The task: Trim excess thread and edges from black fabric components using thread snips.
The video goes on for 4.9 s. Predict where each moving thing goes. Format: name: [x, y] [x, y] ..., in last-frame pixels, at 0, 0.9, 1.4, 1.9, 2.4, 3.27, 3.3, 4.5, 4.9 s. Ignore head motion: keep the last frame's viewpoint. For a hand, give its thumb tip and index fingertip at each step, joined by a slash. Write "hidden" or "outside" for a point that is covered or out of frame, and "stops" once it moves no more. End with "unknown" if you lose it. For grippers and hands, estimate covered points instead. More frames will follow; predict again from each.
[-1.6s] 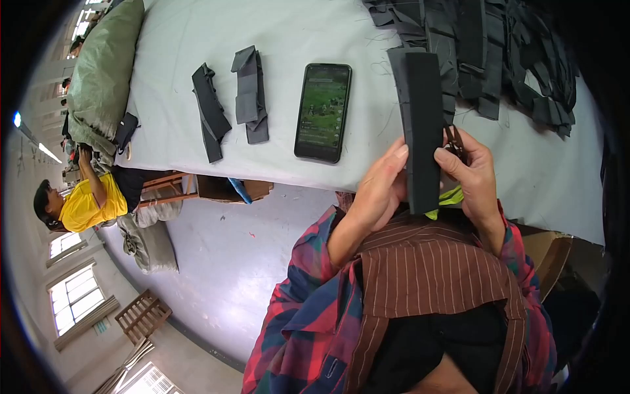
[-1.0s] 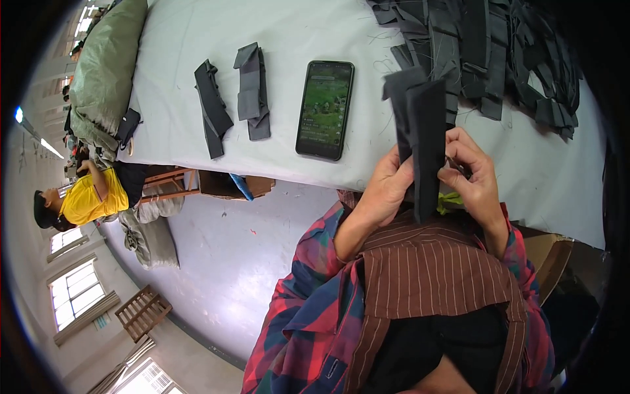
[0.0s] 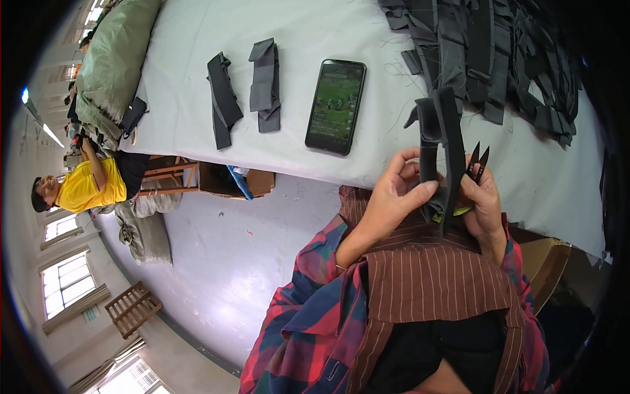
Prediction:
black fabric strip piece: [441, 158] [421, 150] [416, 147] [413, 149] [421, 145] [422, 142] [420, 142] [412, 143] [413, 150]
black thread snips with green tassel: [475, 167] [461, 172] [449, 184] [448, 187] [471, 180] [483, 167] [476, 167] [454, 154] [455, 151]
left hand: [437, 189]/[428, 152] [431, 150]/[425, 130] [429, 145]/[420, 129] [427, 155]/[416, 142] [436, 162]/[430, 143] [430, 159]/[418, 136] [431, 159]/[418, 135] [422, 163]/[409, 132] [418, 171]/[408, 135]
right hand: [462, 173]/[458, 171] [437, 174]/[443, 176] [433, 181]/[438, 176] [432, 190]/[437, 182] [455, 172]/[452, 173] [470, 164]/[477, 154] [459, 168]/[469, 157] [442, 152]/[450, 162] [443, 150]/[450, 161]

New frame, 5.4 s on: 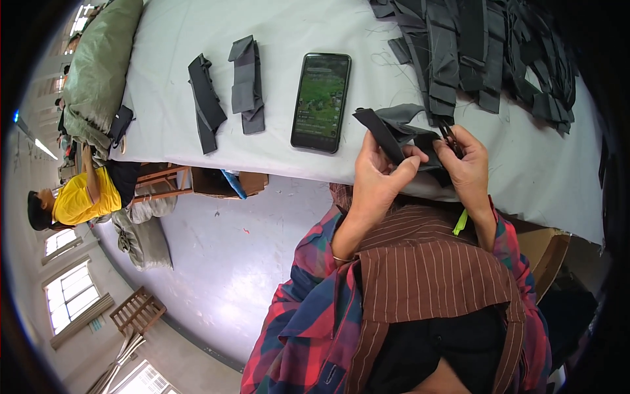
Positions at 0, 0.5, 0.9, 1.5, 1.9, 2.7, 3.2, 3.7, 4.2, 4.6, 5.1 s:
black fabric strip piece: [402, 138] [400, 138] [403, 138] [402, 136] [402, 137] [405, 139] [400, 140] [402, 140] [409, 155] [422, 151] [422, 133]
black thread snips with green tassel: [452, 142] [450, 143] [450, 144] [449, 143] [449, 143] [452, 147] [457, 138] [464, 147] [463, 161] [473, 146] [469, 139]
left hand: [416, 162]/[401, 123] [411, 161]/[398, 124] [411, 164]/[400, 125] [411, 162]/[400, 121] [410, 162]/[400, 124] [412, 163]/[398, 126] [402, 163]/[392, 125] [404, 167]/[393, 126] [406, 180]/[401, 135] [418, 165]/[407, 127] [401, 137]/[395, 112]
right hand: [436, 141]/[446, 153] [435, 144]/[444, 155] [435, 146]/[444, 158] [434, 144]/[443, 156] [434, 145]/[443, 156] [435, 149]/[444, 158] [439, 145]/[443, 155] [439, 161]/[444, 133] [446, 194]/[429, 142] [447, 162]/[442, 153] [440, 143]/[440, 139]

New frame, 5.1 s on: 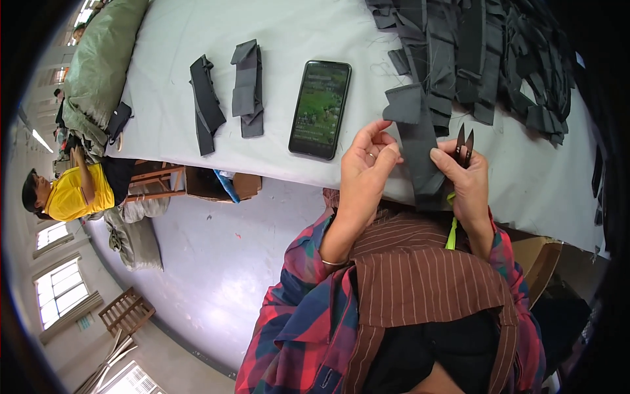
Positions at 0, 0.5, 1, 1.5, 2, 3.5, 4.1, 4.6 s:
black fabric strip piece: [417, 143] [399, 147] [393, 151] [387, 149] [392, 150] [399, 154] [409, 164] [406, 165]
black thread snips with green tassel: [463, 150] [440, 167] [440, 164] [446, 162] [450, 182] [447, 155] [441, 147] [433, 145]
left hand: [397, 146]/[392, 122] [418, 149]/[388, 116] [404, 147]/[399, 127] [395, 148]/[396, 129] [398, 152]/[398, 129] [407, 150]/[394, 124] [420, 164]/[411, 137] [403, 149]/[403, 133]
right hand: [435, 153]/[435, 149] [415, 168]/[416, 165] [418, 167]/[415, 165] [436, 168]/[435, 146] [441, 181]/[440, 174] [429, 167]/[432, 138] [429, 155]/[423, 117] [421, 151]/[417, 120]

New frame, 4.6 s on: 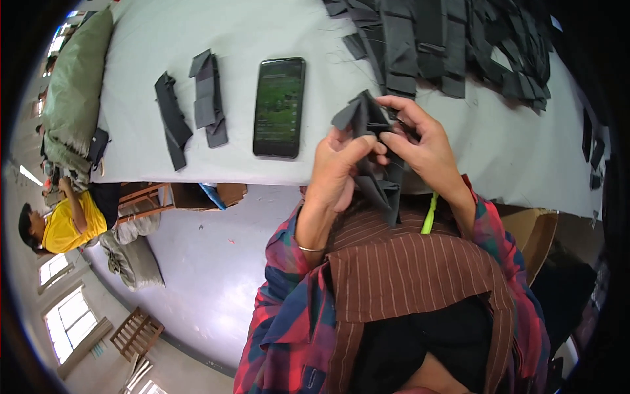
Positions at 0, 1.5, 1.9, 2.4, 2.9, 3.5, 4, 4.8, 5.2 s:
black fabric strip piece: [375, 153] [385, 158] [380, 156] [373, 155] [363, 157] [365, 157] [367, 157] [374, 156] [378, 143]
black thread snips with green tassel: [402, 128] [408, 136] [411, 136] [405, 150] [425, 135] [410, 144] [406, 144] [405, 148] [405, 133]
left hand: [369, 137]/[369, 119] [390, 143]/[383, 124] [383, 135]/[371, 120] [385, 139]/[366, 120] [369, 137]/[354, 119] [372, 138]/[357, 120] [374, 137]/[357, 120] [384, 142]/[369, 123] [378, 138]/[351, 113]
right hand: [388, 136]/[381, 104] [402, 140]/[401, 128] [398, 138]/[401, 133] [393, 150]/[398, 146] [414, 144]/[415, 125] [411, 152]/[414, 139] [408, 151]/[412, 139] [388, 161]/[385, 116] [391, 138]/[386, 103]

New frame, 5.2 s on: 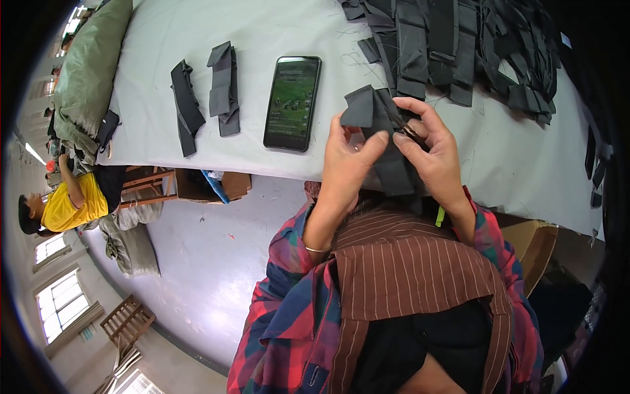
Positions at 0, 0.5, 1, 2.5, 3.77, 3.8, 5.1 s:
black fabric strip piece: [385, 143] [385, 141] [388, 151] [370, 157] [371, 161] stops
black thread snips with green tassel: [411, 135] [412, 133] [414, 127] [404, 128] [393, 145] stops
left hand: [385, 138]/[361, 113] [410, 159]/[380, 108] [395, 153]/[380, 115] [361, 128]/[370, 123] [365, 132]/[367, 123] [366, 132]/[367, 123] [362, 131]/[367, 129]
right hand: [397, 139]/[395, 104] [399, 134]/[398, 102] [406, 129]/[401, 106] [391, 142]/[387, 113] [399, 147]/[389, 138] [399, 147]/[390, 138] [391, 148]/[387, 140]

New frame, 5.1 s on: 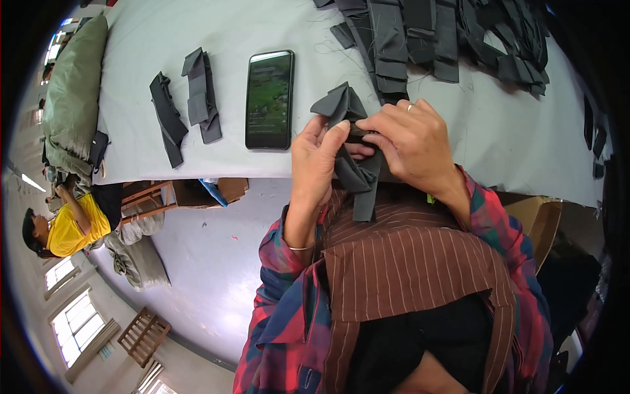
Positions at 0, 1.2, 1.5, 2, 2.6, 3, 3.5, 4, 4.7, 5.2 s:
black fabric strip piece: [353, 153] [356, 152] [349, 147] [361, 137] [373, 119] [371, 115] [363, 116] [354, 114] [358, 110] [371, 114]
black thread snips with green tassel: [374, 129] [379, 131] [374, 129] [396, 129] [410, 111] [407, 105] [399, 104] [393, 104] [404, 135] [412, 111]
left hand: [343, 121]/[350, 118] [350, 123]/[352, 112] [347, 122]/[343, 107] [360, 121]/[353, 99] [386, 143]/[359, 104] [376, 141]/[363, 113] [375, 149]/[362, 116] [371, 150]/[357, 108] [376, 148]/[353, 104] [369, 166]/[377, 121]
right hand: [376, 135]/[370, 127] [375, 132]/[377, 131] [376, 132]/[376, 123] [380, 135]/[375, 104] [393, 111]/[389, 85] [394, 110]/[387, 83] [387, 108]/[379, 80] [381, 111]/[369, 85] [384, 145]/[384, 139] [395, 120]/[397, 124]

